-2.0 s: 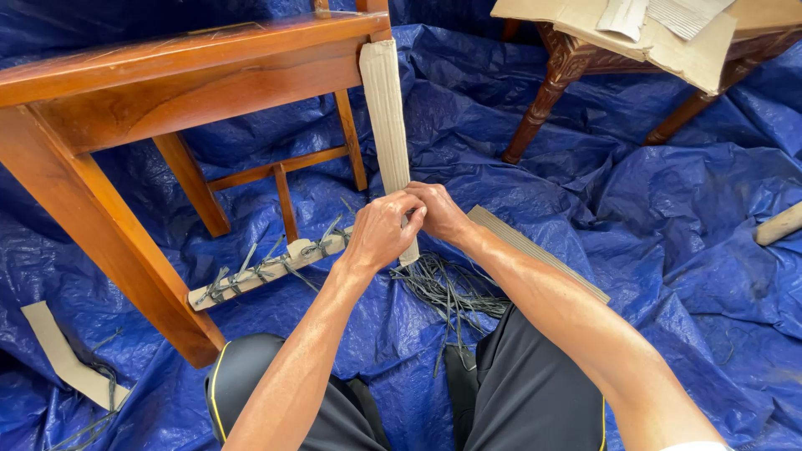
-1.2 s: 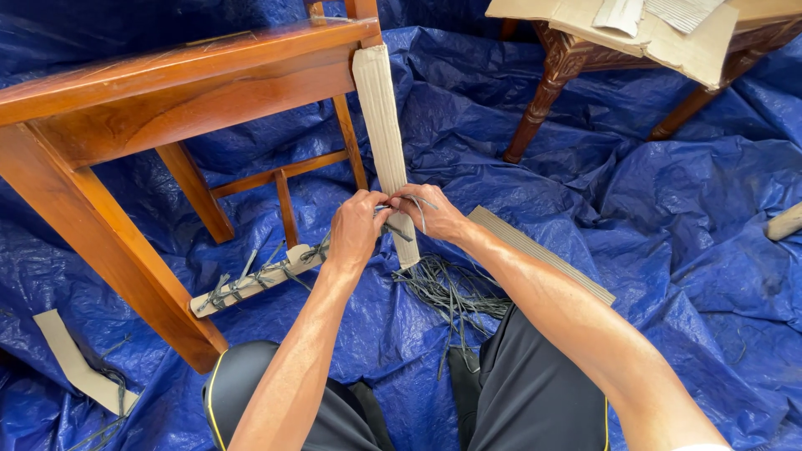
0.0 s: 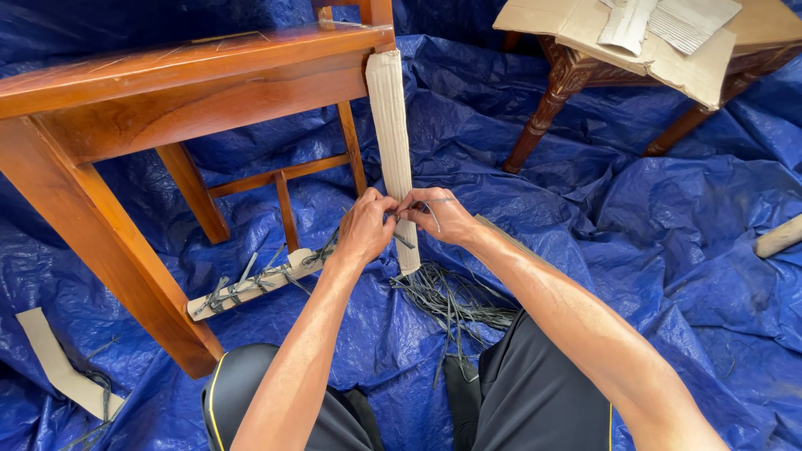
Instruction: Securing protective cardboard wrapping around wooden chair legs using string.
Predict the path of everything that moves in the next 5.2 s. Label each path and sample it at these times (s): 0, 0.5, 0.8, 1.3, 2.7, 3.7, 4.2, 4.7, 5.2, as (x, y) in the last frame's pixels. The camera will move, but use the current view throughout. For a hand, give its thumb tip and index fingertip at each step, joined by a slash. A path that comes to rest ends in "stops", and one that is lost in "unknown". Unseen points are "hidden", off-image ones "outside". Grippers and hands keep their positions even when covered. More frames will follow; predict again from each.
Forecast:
gray plastic string: (421, 207) (396, 211) (399, 213) (403, 208) (406, 203) (406, 204) (394, 200) (397, 208) (397, 208)
left hand: (394, 218)/(397, 209) (395, 203)/(392, 220) (399, 204)/(400, 217) (387, 205)/(384, 210) (404, 201)/(401, 200) (405, 203)/(398, 213) (379, 194)/(387, 189) (394, 210)/(395, 202) (389, 207)/(396, 202)
right hand: (402, 213)/(400, 213) (403, 218)/(410, 213) (407, 216)/(412, 211) (434, 216)/(425, 210) (407, 205)/(407, 202) (408, 202)/(400, 197) (398, 206)/(401, 207) (403, 210)/(398, 206) (405, 206)/(400, 202)

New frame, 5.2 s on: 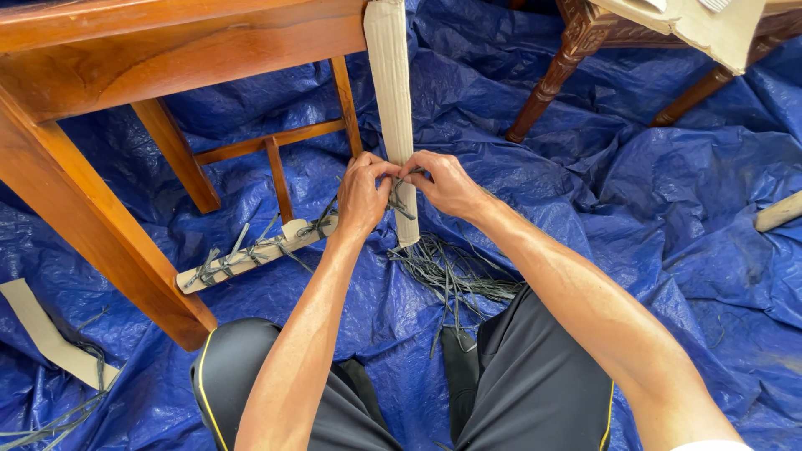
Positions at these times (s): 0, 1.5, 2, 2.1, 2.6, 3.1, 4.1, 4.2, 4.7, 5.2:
left hand: (391, 178)/(399, 172) (401, 177)/(394, 175) (401, 177)/(395, 176) (402, 178)/(396, 177) (396, 173)/(400, 163) (392, 177)/(390, 173) (391, 179)/(391, 164) (388, 181)/(389, 164) outside outside
right hand: (408, 177)/(403, 173) (405, 173)/(403, 163) (404, 174)/(414, 167) (405, 178)/(416, 170) (409, 173)/(412, 168) (403, 174)/(413, 169) (457, 183)/(462, 175) (463, 181)/(468, 175) (479, 204)/(485, 199) (460, 220)/(465, 213)

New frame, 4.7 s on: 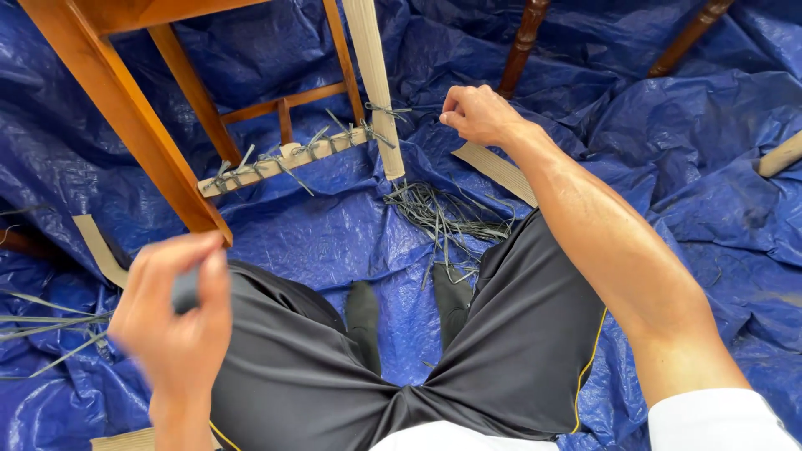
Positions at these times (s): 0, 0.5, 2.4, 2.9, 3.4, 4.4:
gray plastic string: hidden hidden hidden (409, 222) (417, 195) (405, 76)
left hand: (212, 248)/(210, 246) (231, 370)/(213, 371) unknown
right hand: (442, 117)/(451, 116) (418, 119)/(425, 116) (465, 219)/(488, 219) (406, 224)/(412, 222) (419, 207)/(426, 210) (412, 67)/(406, 74)

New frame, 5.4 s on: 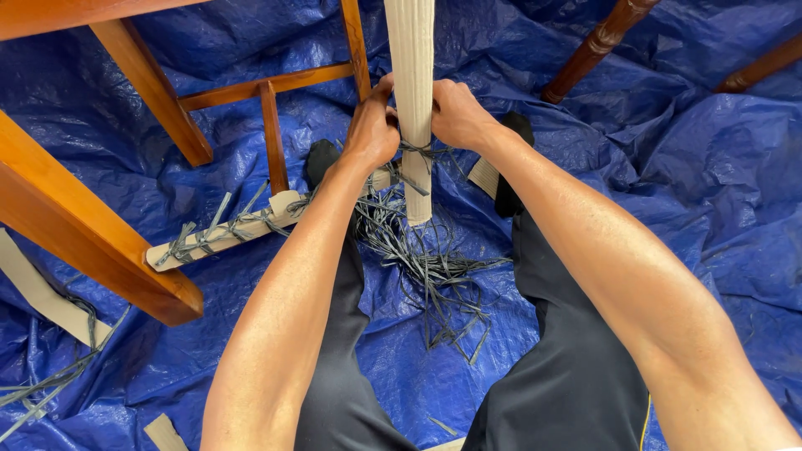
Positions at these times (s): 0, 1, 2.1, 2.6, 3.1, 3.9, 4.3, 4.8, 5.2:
gray plastic string: (392, 115) (438, 95) (408, 132) (399, 120) (391, 113) stops
left hand: (382, 120)/(406, 74) (364, 108)/(352, 113) (405, 136)/(410, 124) (390, 130)/(391, 121) (379, 125)/(368, 122) (420, 161)/(412, 149) (422, 163)/(415, 152) stops
right hand: (421, 106)/(418, 105) (470, 95)/(466, 105) (413, 134)/(419, 135) (412, 123)/(411, 112) (421, 121)/(420, 116) (412, 120)/(415, 113) stops

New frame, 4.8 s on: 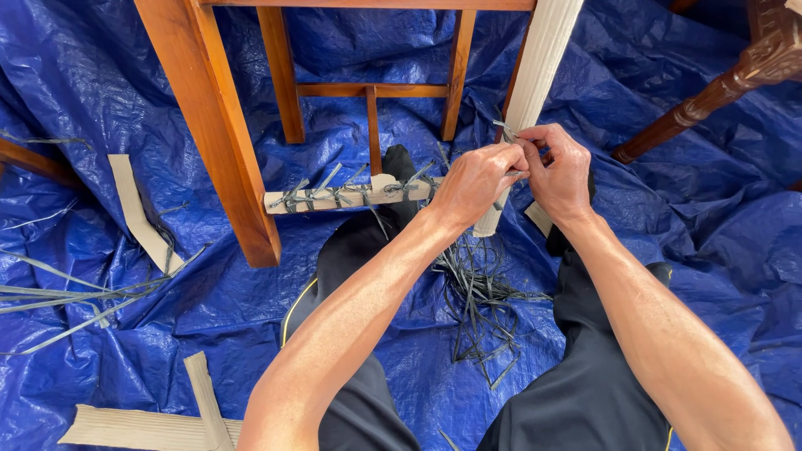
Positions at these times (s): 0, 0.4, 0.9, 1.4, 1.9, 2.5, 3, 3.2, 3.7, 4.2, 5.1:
gray plastic string: (506, 130) (504, 132) (550, 171) (515, 150) (507, 137) (506, 130) (523, 135) (525, 129) (516, 118) (506, 136) (510, 120)
left hand: (523, 178)/(520, 166) (526, 180)/(523, 168) (548, 167)/(547, 157) (510, 147)/(505, 139) (507, 127)/(506, 146) (457, 111)/(458, 115) (512, 137)/(505, 135) (526, 132)/(520, 127) (497, 114)/(512, 105) (507, 130)/(508, 121) (496, 108)/(489, 115)
right hand: (522, 140)/(524, 135) (519, 141)/(521, 136) (517, 154)/(517, 150) (524, 147)/(519, 135) (519, 144)/(523, 139) (538, 138)/(538, 139) (520, 115)/(524, 120) (516, 128)/(519, 119) (512, 127)/(513, 126) (519, 132)/(515, 121) (527, 129)/(535, 125)

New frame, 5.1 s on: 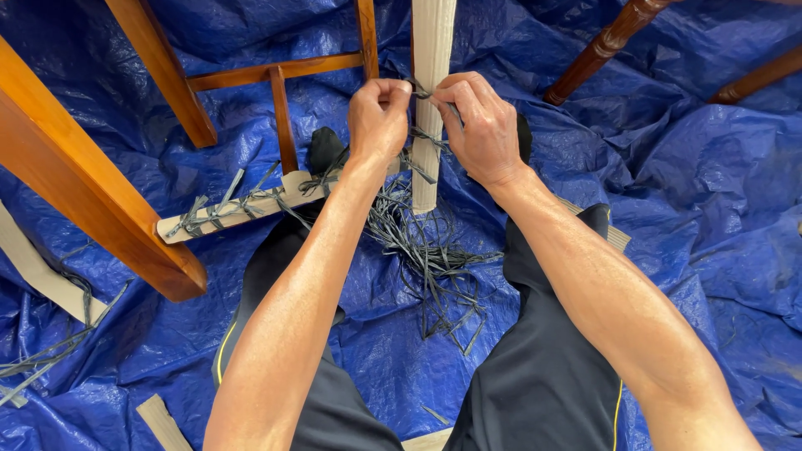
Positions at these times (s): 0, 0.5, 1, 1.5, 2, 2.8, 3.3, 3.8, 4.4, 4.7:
gray plastic string: (422, 93) (445, 101) stops
gray plastic string: hidden hidden hidden (443, 160) (495, 208) (418, 70) (464, 68) (417, 66) (500, 87) (491, 84)
left hand: (406, 82)/(402, 90) (417, 107)/(405, 117) (462, 249)/(453, 226) (466, 183)/(449, 170) (516, 211)/(511, 212) (420, 60)/(436, 81) (416, 53)/(434, 59) (411, 54)/(411, 48) (412, 65)/(397, 58) (419, 66)/(398, 58)
right hand: (438, 101)/(443, 97) (486, 107)/(499, 87) (596, 124)/(600, 130) (615, 146)/(620, 145) (533, 170)/(529, 148) (461, 76)/(449, 74) (470, 67)/(449, 63) (463, 67)/(449, 63) (485, 87)/(476, 69) (484, 73)/(476, 69)

